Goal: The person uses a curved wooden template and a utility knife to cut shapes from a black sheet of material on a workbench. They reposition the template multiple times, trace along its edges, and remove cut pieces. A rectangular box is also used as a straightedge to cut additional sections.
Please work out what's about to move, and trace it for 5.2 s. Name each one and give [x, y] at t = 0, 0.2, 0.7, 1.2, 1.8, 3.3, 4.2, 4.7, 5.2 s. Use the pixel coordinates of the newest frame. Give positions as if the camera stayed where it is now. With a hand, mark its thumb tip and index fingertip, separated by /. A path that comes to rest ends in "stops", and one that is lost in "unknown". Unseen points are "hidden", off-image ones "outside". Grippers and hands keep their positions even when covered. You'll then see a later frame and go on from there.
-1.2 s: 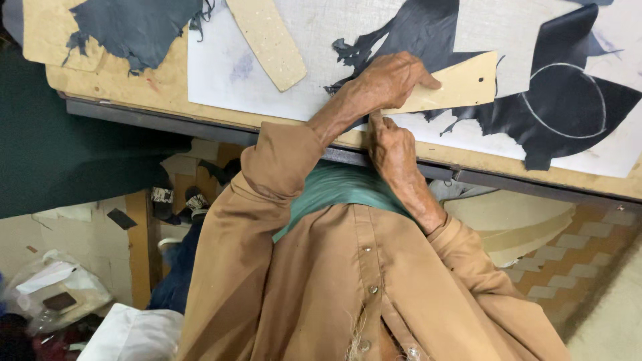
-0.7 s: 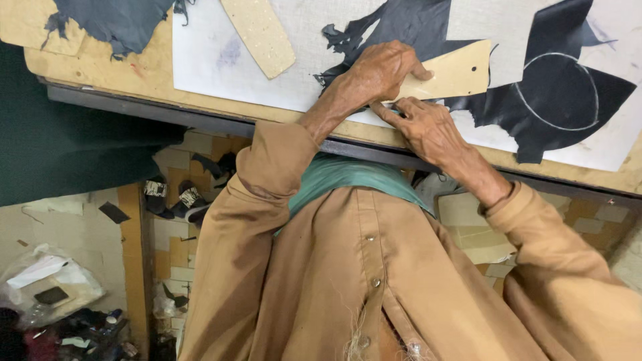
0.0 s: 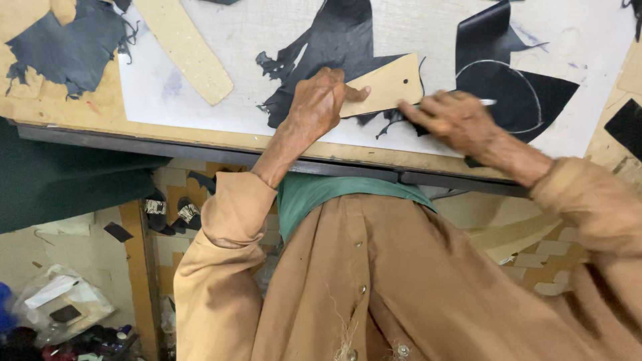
tapered tan template with hole: [379, 86] [383, 87] [381, 130] [285, 31] [216, 8] stops
teal utility knife: [463, 101] [509, 104] [471, 99] [462, 65] [430, 50] [418, 36] [383, 109] [429, 157] [430, 136]
ragged black leather piece: [331, 48] [331, 48] [331, 48] [331, 48] [339, 58] [328, 33] [353, 87] [377, 116] [359, 106]
black leather piece with chalk circle: [507, 92] [502, 84] [507, 93] [493, 96] [487, 98] stops
tapered gray-black leather strip: hidden hidden hidden hidden hidden [337, 63] [253, 18] stops
left hand: [341, 96]/[365, 88] [340, 108]/[362, 88] [336, 129]/[350, 100] [234, 82]/[250, 53] [334, 110]/[334, 93] [299, 105]/[303, 98] [366, 157]/[356, 154] [310, 59]/[316, 38] [292, 82]/[288, 72]
right hand: [427, 117]/[401, 102] [491, 107]/[463, 93] [450, 103]/[458, 76] [451, 73]/[446, 45] [426, 51]/[427, 46] [392, 9]/[384, 6] [357, 113]/[355, 116] [403, 159]/[416, 115] [405, 132]/[410, 110]

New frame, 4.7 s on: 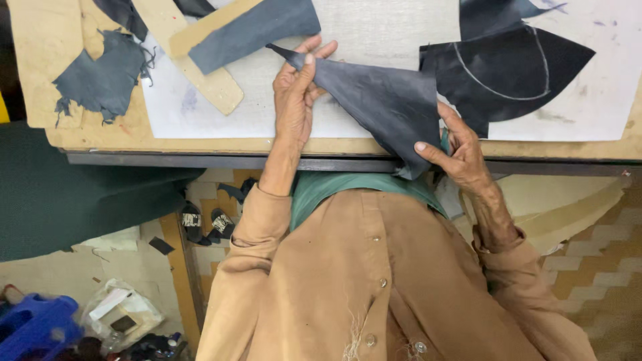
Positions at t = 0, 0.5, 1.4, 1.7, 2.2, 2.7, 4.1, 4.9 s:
tapered tan template with hole: [211, 26] [211, 26] [237, 19] [156, 68] [149, 69] [149, 69] [149, 69] hidden
teal utility knife: [444, 140] [444, 119] [483, 116] [440, 89] [365, 43] [382, 117] [403, 13] [560, 28]
ragged black leather piece: [386, 105] [368, 98] [414, 95] [538, 57] [514, 66] [514, 66] [359, 78] [140, 58]
black leather piece with chalk circle: [502, 68] [502, 68] [502, 68] [502, 68] [502, 68] [487, 95] [415, 44] [464, 52]
tapered gray-black leather strip: [256, 34] [256, 34] [251, 40] [132, 38] [128, 42] stops
left hand: [312, 57]/[317, 37] [298, 83]/[294, 74] [230, 74]/[215, 63] [148, 62]/[127, 46] [288, 35]/[292, 12] [294, 18]/[308, 8] [326, 80]/[307, 63] [166, 81]/[150, 67]
right hand: [417, 146]/[426, 99] [416, 118]/[421, 95] [455, 115]/[465, 114] [572, 83]/[585, 81] [365, 39]/[364, 34] [377, 122]/[373, 110] [392, 41]/outside [531, 32]/[549, 9]

